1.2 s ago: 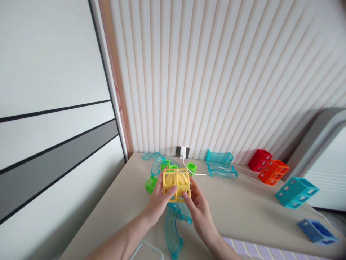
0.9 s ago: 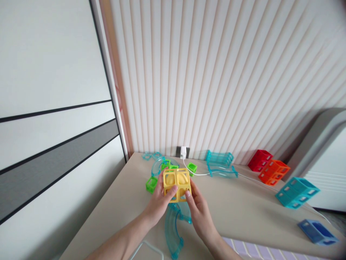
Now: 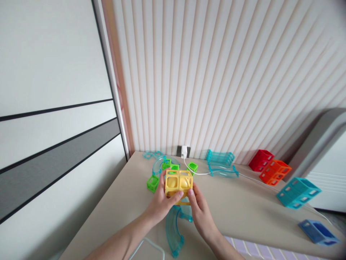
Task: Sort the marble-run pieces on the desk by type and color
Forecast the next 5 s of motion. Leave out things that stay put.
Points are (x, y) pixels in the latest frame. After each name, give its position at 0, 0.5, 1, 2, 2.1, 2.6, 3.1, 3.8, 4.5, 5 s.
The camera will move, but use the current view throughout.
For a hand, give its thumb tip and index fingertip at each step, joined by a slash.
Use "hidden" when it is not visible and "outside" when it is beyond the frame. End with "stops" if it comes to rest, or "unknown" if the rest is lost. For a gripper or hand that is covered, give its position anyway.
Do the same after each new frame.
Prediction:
left hand: (181, 190)/(171, 170) (170, 176)/(176, 172) (171, 176)/(181, 178) (170, 176)/(181, 178) (169, 177)/(179, 176) (174, 183)/(178, 177) (170, 181)/(175, 178) (173, 183)/(175, 176) (184, 196)/(177, 179) (184, 192)/(175, 178)
right hand: (189, 189)/(183, 181) (192, 186)/(184, 183) (191, 188)/(184, 183) (182, 200)/(194, 175) (181, 200)/(194, 175) (180, 205)/(190, 177) (179, 208)/(188, 178) (177, 207)/(186, 178) (190, 193)/(190, 176) (189, 192)/(197, 176)

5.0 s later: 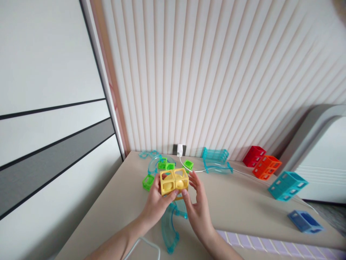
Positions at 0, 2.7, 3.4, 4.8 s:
yellow cube block assembly: (174, 182) hidden (237, 155) (236, 157)
left hand: (178, 190)/(170, 177) (178, 202)/(184, 195) (179, 204)/(186, 197) (183, 215)/(189, 211)

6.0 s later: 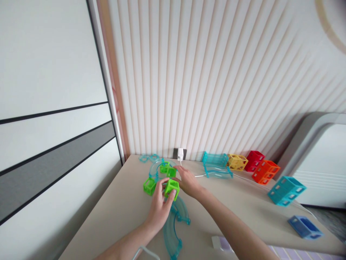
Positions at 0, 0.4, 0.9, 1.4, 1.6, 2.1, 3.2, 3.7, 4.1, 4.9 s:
green cube block: (172, 190) (173, 191) (174, 192) (174, 192) (173, 191) (174, 193) (178, 194) (177, 197) (175, 196) (180, 200)
green cube block: (171, 173) (175, 170) (180, 168) (183, 165) (186, 170) (194, 185) (192, 187) (189, 191) (187, 191) (194, 201)
left hand: (173, 190)/(169, 180) (175, 190)/(171, 182) (176, 190)/(172, 182) (174, 190)/(171, 182) (174, 190)/(169, 180) (174, 192)/(169, 183) (178, 199)/(173, 181) (178, 203)/(177, 185) (179, 200)/(174, 184) (174, 206)/(187, 198)
right hand: (174, 178)/(172, 168) (179, 170)/(176, 164) (184, 164)/(178, 166) (189, 162)/(182, 163) (194, 170)/(189, 164) (198, 193)/(200, 177) (194, 198)/(196, 186) (191, 201)/(194, 185) (194, 201)/(191, 186) (194, 200)/(192, 189)

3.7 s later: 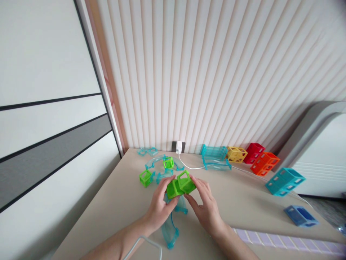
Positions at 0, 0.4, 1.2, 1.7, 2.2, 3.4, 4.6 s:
green cube block: (174, 189) (172, 188) (176, 192) (180, 188) (176, 194) (178, 189) (182, 197)
green cube block: (186, 183) (184, 183) (191, 193) (193, 192) (191, 195) (188, 188) (184, 181)
left hand: (176, 194)/(174, 178) (176, 192)/(171, 176) (171, 198)/(184, 190) (179, 200)/(179, 182) (177, 198)/(176, 180) (177, 194)/(177, 181) (178, 192)/(176, 190)
right hand: (188, 193)/(192, 177) (192, 193)/(188, 179) (191, 192)/(189, 181) (186, 198)/(189, 183) (184, 202)/(187, 181) (184, 195)/(183, 184) (186, 194)/(182, 180)

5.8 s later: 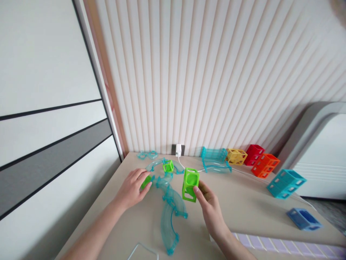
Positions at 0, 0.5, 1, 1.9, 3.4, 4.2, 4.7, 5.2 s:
green cube block: (189, 194) (187, 196) (187, 198) (186, 199) (191, 193) (182, 201) (175, 196) (181, 205)
green cube block: (191, 178) (188, 180) (187, 180) (185, 181) hidden (182, 178) (176, 180) (180, 186)
green cube block: (145, 183) (147, 181) (146, 185) (140, 186) (192, 177) (182, 188) (185, 192) (196, 187)
left hand: (149, 180)/(152, 174) (149, 183)/(153, 177) (146, 186)/(152, 181) (145, 180)/(148, 181) (193, 180)/(190, 162) (181, 197)/(178, 174) (178, 199)/(178, 180) (178, 201)/(175, 179)
right hand: (195, 186)/(190, 178) (191, 189)/(187, 179) (191, 189)/(187, 179) (189, 190)/(185, 181) (197, 185)/(196, 178) (190, 191)/(189, 182) (189, 202)/(191, 186) (203, 189)/(199, 181)

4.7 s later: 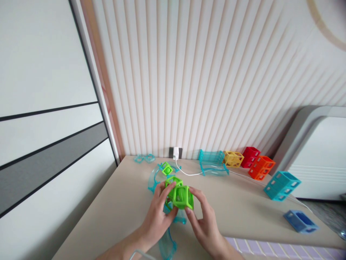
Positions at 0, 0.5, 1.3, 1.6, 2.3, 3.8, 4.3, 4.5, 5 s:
green cube block: (172, 201) (179, 211) (175, 212) (175, 213) (170, 209) (151, 189) (148, 185) stops
green cube block: (173, 185) (177, 191) (176, 192) (175, 192) (171, 197) (142, 178) stops
green cube block: (183, 197) (193, 192) (190, 193) (190, 193) (187, 202) (154, 170) (150, 167) (151, 168) (153, 169)
green cube block: (167, 169) (167, 169) (167, 169) (167, 169) (167, 169) (167, 169) (165, 168) (165, 164) (168, 162)
left hand: (175, 205)/(175, 184) (175, 207)/(172, 184) (174, 203)/(170, 181) (173, 203)/(168, 179) (178, 213)/(167, 184) (149, 177)/(142, 170) (145, 172)/(143, 171) (146, 172)/(143, 170) (148, 174)/(144, 170)
right hand: (187, 208)/(188, 191) (201, 193)/(196, 185) (196, 191)/(190, 180) (196, 193)/(190, 179) (183, 211)/(186, 193) (173, 174)/(170, 164) (165, 171)/(164, 169) (166, 170)/(163, 167) (169, 167)/(164, 159)

